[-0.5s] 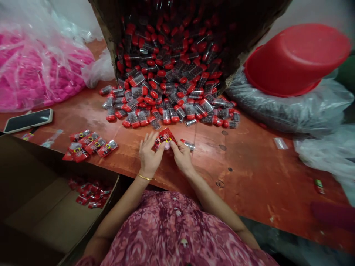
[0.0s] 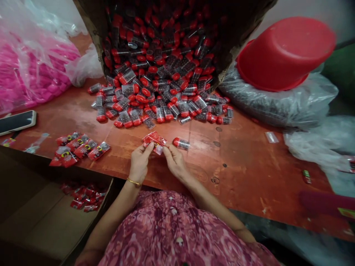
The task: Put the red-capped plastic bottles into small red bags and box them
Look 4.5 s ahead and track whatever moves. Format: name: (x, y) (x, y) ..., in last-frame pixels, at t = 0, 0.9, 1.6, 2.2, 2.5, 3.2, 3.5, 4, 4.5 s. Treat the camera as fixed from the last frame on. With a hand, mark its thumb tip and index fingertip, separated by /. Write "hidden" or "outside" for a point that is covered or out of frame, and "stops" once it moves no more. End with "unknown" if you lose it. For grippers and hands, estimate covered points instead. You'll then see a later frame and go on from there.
red-capped clear plastic bottle: (181, 143) (178, 156) (174, 152) (180, 151) (165, 154) (169, 153) (171, 153) (174, 153) (177, 153)
small red printed bag: (156, 144) (161, 143) (161, 141) (159, 148) (160, 147) (169, 151) (171, 147) (159, 144) (156, 144)
left hand: (156, 142)/(155, 145) (161, 139)/(160, 144) (171, 147)/(168, 142) (156, 144)/(156, 154) (160, 148)/(157, 156) (170, 151)/(166, 158) (169, 150)/(168, 156) (160, 143)/(159, 145) (156, 143)/(155, 146)
right hand: (166, 147)/(162, 149) (178, 163)/(179, 151) (172, 156)/(174, 147) (173, 154)/(179, 143) (159, 155)/(163, 146) (177, 159)/(171, 151) (177, 153)/(171, 150) (177, 150)/(172, 145) (177, 157)/(177, 149)

